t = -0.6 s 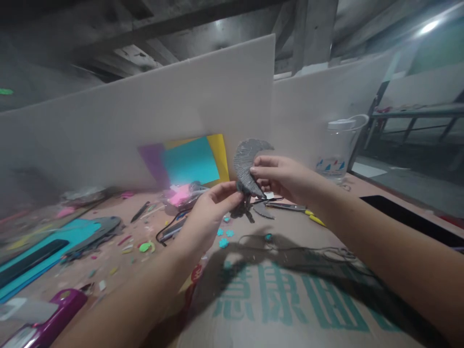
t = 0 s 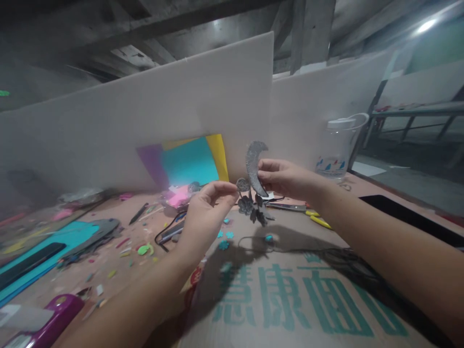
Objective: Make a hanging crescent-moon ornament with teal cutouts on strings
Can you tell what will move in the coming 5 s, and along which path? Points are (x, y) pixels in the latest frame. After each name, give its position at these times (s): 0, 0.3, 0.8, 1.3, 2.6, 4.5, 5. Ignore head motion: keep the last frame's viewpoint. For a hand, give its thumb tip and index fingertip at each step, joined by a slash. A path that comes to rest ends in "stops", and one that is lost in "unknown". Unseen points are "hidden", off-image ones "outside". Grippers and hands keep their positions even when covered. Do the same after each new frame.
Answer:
left hand: (237, 192)/(234, 191) (241, 193)/(237, 187) (249, 198)/(251, 184) (236, 188)/(239, 182) (239, 191)/(243, 184) unknown
right hand: (256, 176)/(259, 176) (254, 176)/(257, 176) (253, 171)/(258, 177) (253, 166)/(255, 173) (251, 168)/(254, 173) (221, 215)/(220, 219) (281, 222)/(286, 227)

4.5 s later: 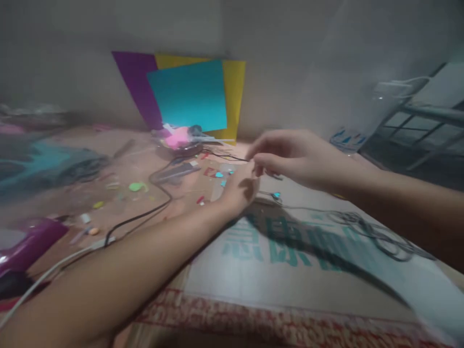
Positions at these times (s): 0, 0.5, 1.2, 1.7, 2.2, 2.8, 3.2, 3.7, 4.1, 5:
small teal cutout with gray backing: (277, 195) (277, 195) (277, 195) (277, 195) (277, 195) (276, 194) (276, 194) (273, 179) (282, 187) (285, 190)
long gray string: (355, 230) (355, 230) (355, 230) (355, 230) (320, 217) (286, 205) (285, 204) (278, 198) (288, 202) (289, 200)
right hand: (249, 157)/(246, 162) (296, 181)/(297, 187) (292, 186)/(290, 190) (290, 187)/(287, 190) (289, 187)/(286, 191) (287, 189)/(284, 192) (287, 190)/(283, 193) (292, 183)/(285, 183) (291, 189)/(287, 189) (293, 186)/(290, 190)

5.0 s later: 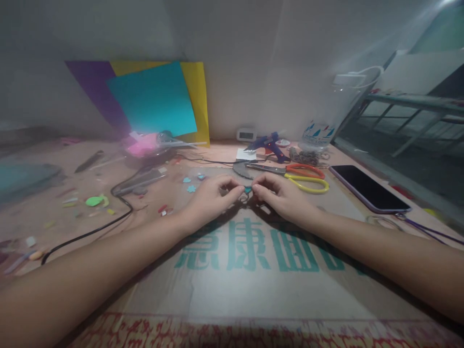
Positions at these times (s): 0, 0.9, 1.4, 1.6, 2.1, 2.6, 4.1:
small teal cutout with gray backing: (248, 190) (245, 185) (247, 185) (247, 186) (247, 184) (249, 190) (239, 183)
left hand: (244, 187)/(241, 196) (244, 189)/(239, 195) (246, 190)/(240, 196) (248, 189)/(246, 190) (243, 188)/(242, 193) (251, 195)/(246, 194) (243, 183)/(238, 187)
right hand: (253, 186)/(253, 190) (255, 184)/(255, 195) (253, 188)/(251, 191) (254, 188)/(252, 192) (254, 186)/(250, 186) (253, 191)/(252, 195) (251, 197)/(252, 201)

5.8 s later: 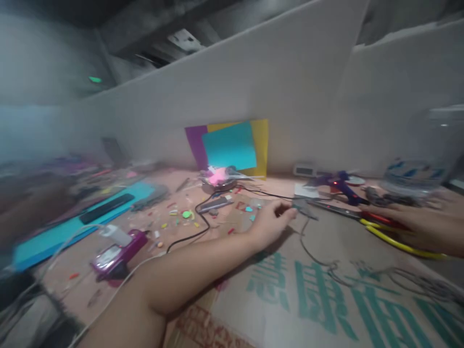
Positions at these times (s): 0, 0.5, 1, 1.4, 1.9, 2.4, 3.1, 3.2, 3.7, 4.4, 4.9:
long gray string: (348, 276) (331, 269) (343, 277) (371, 280) (372, 279) (372, 278) (374, 280) (374, 280) (374, 280) (377, 278) (377, 277)
scissors with orange and yellow handles: hidden hidden (361, 202) (354, 204) (351, 216) (349, 220) (349, 221) (350, 221) (353, 218) (353, 220) (351, 224)
left hand: (294, 210)/(293, 213) (292, 207)/(293, 210) (289, 208)/(291, 210) (291, 205)/(288, 211) (294, 208)/(291, 211) (298, 218)/(295, 217) (300, 220)/(297, 220) (299, 219)/(297, 220) (297, 214)/(294, 218) (297, 212)/(293, 215) (300, 218)/(298, 221)

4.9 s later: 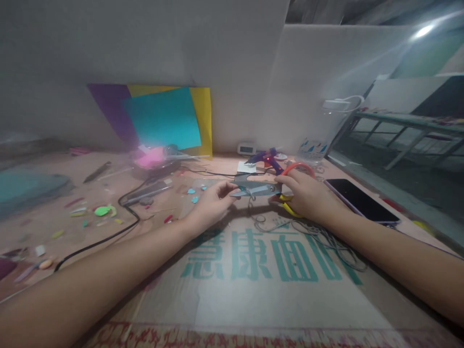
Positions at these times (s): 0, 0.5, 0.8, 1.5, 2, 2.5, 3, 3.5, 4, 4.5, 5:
small teal cutout with gray backing: (237, 188) (236, 187) (238, 187) (239, 185) (234, 180) (209, 168) (227, 177) (228, 178) (247, 198) (251, 204) (247, 200)
long gray string: (290, 227) (290, 228) (291, 228) (295, 229) (295, 229) (319, 235) (321, 240) (322, 245) stops
scissors with orange and yellow handles: (277, 189) (276, 189) (277, 187) (280, 179) (278, 185) stops
left hand: (239, 192)/(238, 195) (240, 195)/(239, 195) (239, 192)/(237, 193) (237, 188)/(236, 188) (234, 183)/(233, 188) (210, 169)/(213, 174) (228, 178)/(228, 185) (228, 179)/(228, 186) (244, 199)/(241, 204) (249, 206)/(246, 210) (248, 201)/(244, 206)
right hand: (272, 198)/(275, 182) (273, 198)/(275, 182) (273, 197)/(275, 182) (275, 190)/(278, 175) (269, 194)/(262, 186) (298, 217)/(308, 223) (251, 221)/(242, 197) (259, 291)/(227, 252) (259, 195)/(254, 197) (254, 204)/(254, 210) (267, 190)/(262, 194)

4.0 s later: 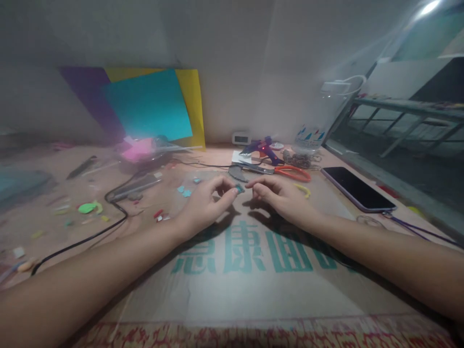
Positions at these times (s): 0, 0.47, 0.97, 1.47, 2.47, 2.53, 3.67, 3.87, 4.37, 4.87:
small teal cutout with gray backing: (239, 189) (244, 195) (240, 191) (237, 187) (228, 181) (228, 181) (222, 182) (223, 182) (229, 178) (231, 180)
scissors with orange and yellow handles: (274, 171) (274, 171) (274, 171) (272, 172) (267, 179) (266, 179) (266, 183) (266, 183) (268, 178) (268, 177)
left hand: (236, 190)/(234, 195) (242, 197)/(239, 201) (241, 192)/(238, 198) (237, 187)/(233, 191) (228, 180)/(229, 180) (228, 180)/(229, 181) (231, 186)/(231, 183) (231, 186)/(231, 184) (232, 183)/(231, 185) (236, 181)/(232, 182)
right hand: (252, 185)/(248, 188) (248, 195)/(248, 201) (261, 180)/(256, 184) (278, 183)/(271, 170) (262, 190)/(263, 176) (262, 190)/(264, 176) (264, 193)/(258, 173) (264, 192)/(257, 174) (265, 191)/(266, 176) (264, 188)/(268, 175)

